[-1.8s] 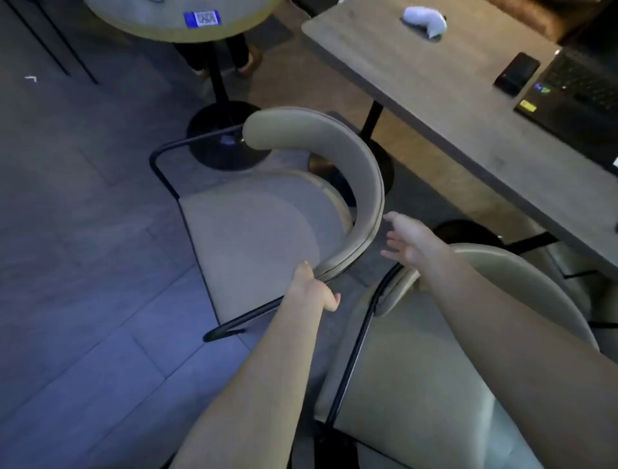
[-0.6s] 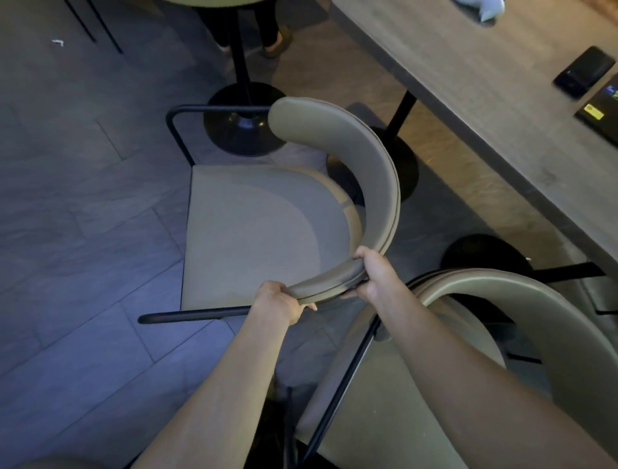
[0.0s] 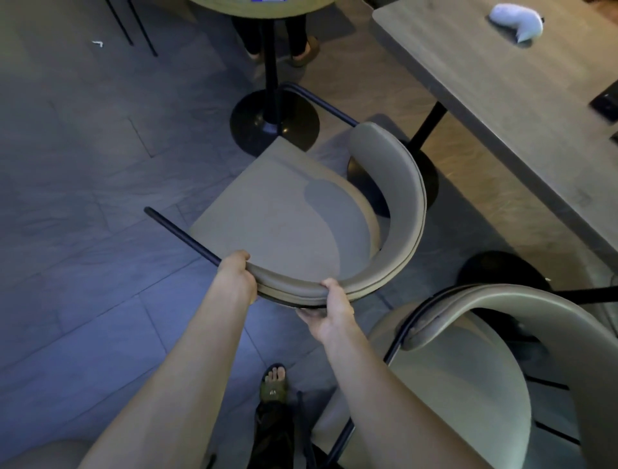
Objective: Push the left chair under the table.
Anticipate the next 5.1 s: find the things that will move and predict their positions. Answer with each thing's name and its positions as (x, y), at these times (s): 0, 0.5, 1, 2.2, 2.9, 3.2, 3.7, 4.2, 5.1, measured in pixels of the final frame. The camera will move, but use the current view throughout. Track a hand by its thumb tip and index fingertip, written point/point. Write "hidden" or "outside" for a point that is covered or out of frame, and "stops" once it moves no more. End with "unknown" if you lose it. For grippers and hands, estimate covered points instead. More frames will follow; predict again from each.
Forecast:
beige padded chair with black metal frame: (304, 222) (310, 225) (299, 227) (298, 228) (314, 233) (319, 232) (316, 233) (317, 232) (331, 214)
left hand: (255, 256)/(255, 260) (292, 265)/(282, 282) (265, 277)/(262, 277) (271, 278)/(272, 282) (257, 262)/(252, 259) (255, 235)/(249, 239) (255, 238)/(262, 252) (261, 268)/(257, 262) (271, 192)/(262, 195)
right hand: (313, 276)/(321, 287) (389, 217)/(398, 234) (383, 260)/(387, 252) (391, 235)/(398, 235) (391, 271)/(395, 268) (381, 278)/(385, 277) (386, 244)/(394, 265) (380, 275)/(385, 277) (369, 256)/(374, 264)

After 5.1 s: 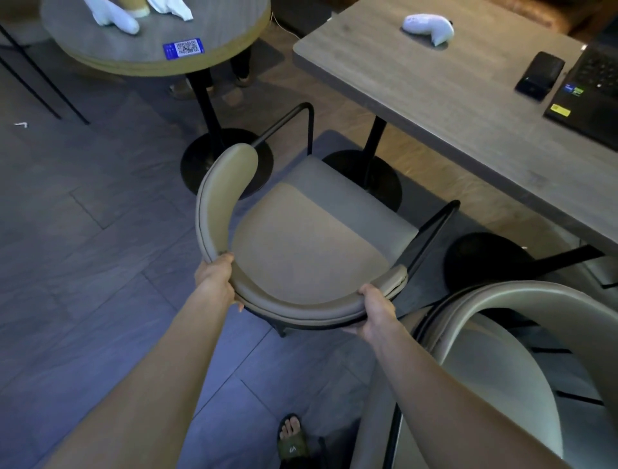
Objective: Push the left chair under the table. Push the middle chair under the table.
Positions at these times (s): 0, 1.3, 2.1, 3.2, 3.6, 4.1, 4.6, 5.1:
beige padded chair with black metal frame: (304, 247) (305, 230) stops
beige padded chair with black metal frame: (497, 392) (538, 432) (590, 422) (590, 439) outside outside outside outside
left hand: (233, 251)/(224, 254) (456, 333)/(416, 332) (531, 321)/(496, 311) (525, 320)/(485, 298) outside/(564, 345) outside/(608, 345) outside outside
right hand: (352, 291)/(360, 296) (617, 349)/outside outside outside outside outside outside outside

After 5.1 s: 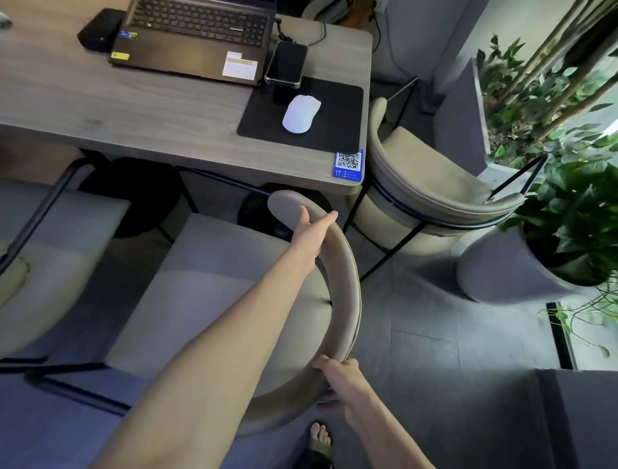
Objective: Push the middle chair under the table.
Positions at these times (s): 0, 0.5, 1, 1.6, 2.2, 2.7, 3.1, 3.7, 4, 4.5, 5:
beige padded chair with black metal frame: (241, 309) (238, 312) (243, 319) (237, 325) (224, 333) (208, 343) (205, 356) (192, 369) (199, 357) (193, 335) (188, 328)
left hand: (339, 211)/(302, 210) (336, 244)/(318, 243) (184, 373)/(167, 375) (186, 411)/(174, 423) (121, 398)/(107, 406) (103, 397)/(128, 412) (117, 421)/(112, 424) (58, 395)/(51, 391) (76, 343)/(71, 340) (67, 299)/(61, 309) (51, 293)/(59, 317)
right hand: (311, 359)/(327, 366) (314, 343)/(321, 363) (320, 245)/(340, 252) (320, 257)/(333, 259) (317, 300)/(326, 302) (292, 274)/(317, 278) (306, 297)/(312, 291) (300, 366)/(310, 355) (297, 379)/(306, 369) (286, 347)/(309, 363) (295, 333)/(295, 334)

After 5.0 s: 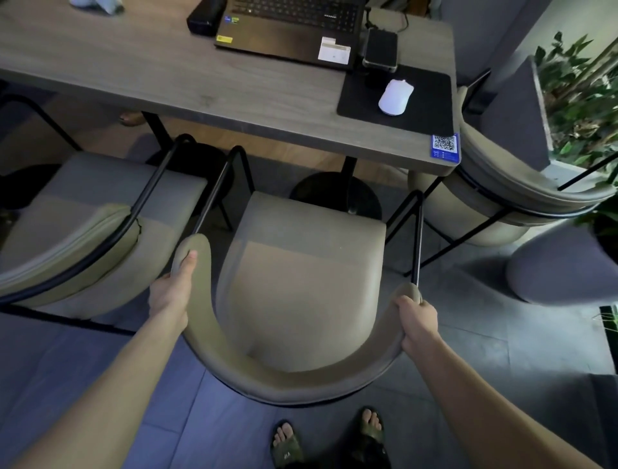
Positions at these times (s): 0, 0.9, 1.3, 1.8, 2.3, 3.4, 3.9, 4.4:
beige padded chair with black metal frame: (82, 227) (82, 227) (82, 227) (48, 229) (59, 236) (85, 245) (76, 245) (71, 241)
beige padded chair with black metal frame: (299, 290) (281, 280) (279, 277) (252, 272) (248, 265) (273, 283) (275, 293) (279, 297)
left hand: (191, 246)/(180, 274) (170, 238)/(159, 266) (163, 238)/(158, 266) (85, 220)/(69, 211) (118, 217)/(116, 211) (149, 228)/(156, 221) (139, 234)/(147, 221) (131, 234)/(141, 222)
right hand: (397, 302)/(396, 304) (374, 287)/(375, 290) (373, 277)/(403, 293) (234, 254)/(261, 246) (141, 231)/(183, 241) (144, 228)/(181, 233) (137, 239)/(169, 245) (127, 237)/(159, 247)

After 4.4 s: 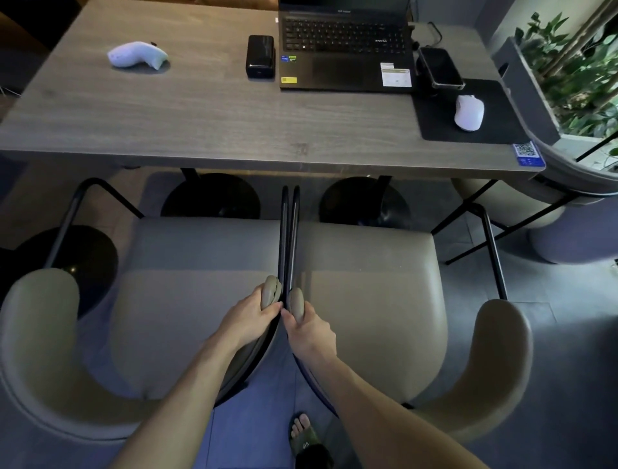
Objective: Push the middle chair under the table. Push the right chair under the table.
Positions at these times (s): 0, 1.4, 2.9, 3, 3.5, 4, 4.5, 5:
beige padded chair with black metal frame: (179, 314) (180, 319) (182, 271) (182, 271) (182, 271) (182, 271) hidden hidden
beige padded chair with black metal frame: (386, 319) (391, 325) (315, 293) stops
beige padded chair with black metal frame: (550, 184) (550, 184) (550, 184) (550, 184) (550, 184) (550, 184) (558, 151) (558, 159)
left hand: (279, 300)/(272, 283) (283, 309)/(269, 278) outside outside outside (613, 131)/(583, 144) (555, 121)/(526, 148) (558, 156)/(567, 160)
right hand: (284, 305)/(299, 305) (291, 329)/(305, 294) outside outside outside outside outside/(617, 182) outside

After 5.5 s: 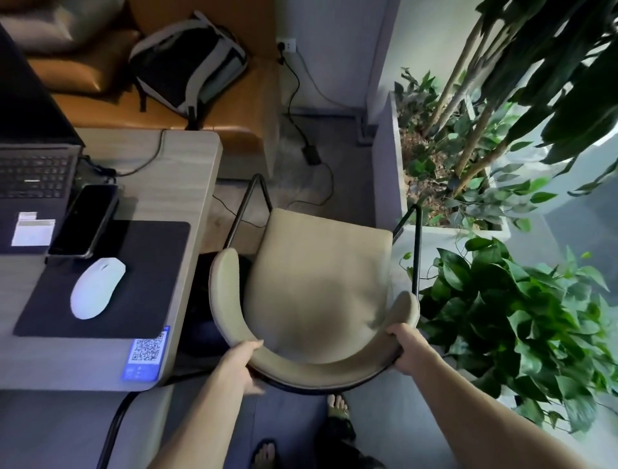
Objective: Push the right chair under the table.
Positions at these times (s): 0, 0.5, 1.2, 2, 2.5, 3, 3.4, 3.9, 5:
beige padded chair with black metal frame: (317, 295) (319, 292) (320, 298) (335, 291) (332, 290) (337, 295) (332, 292) (319, 301) (319, 305)
left hand: (272, 340)/(264, 355) (247, 294)/(242, 312) (251, 316)/(241, 319) (282, 305)/(270, 317) (275, 298)/(266, 304) (286, 312)/(273, 306) (298, 344)/(292, 348) (304, 366)/(295, 373) (196, 333)/(216, 329)
right hand: (382, 329)/(386, 329) (388, 309)/(402, 325) (402, 323)/(408, 316) (421, 299)/(433, 309) (398, 328)/(415, 336) (429, 336)/(435, 337) (435, 304)/(438, 299) (415, 276)/(420, 275) (404, 336)/(416, 334)

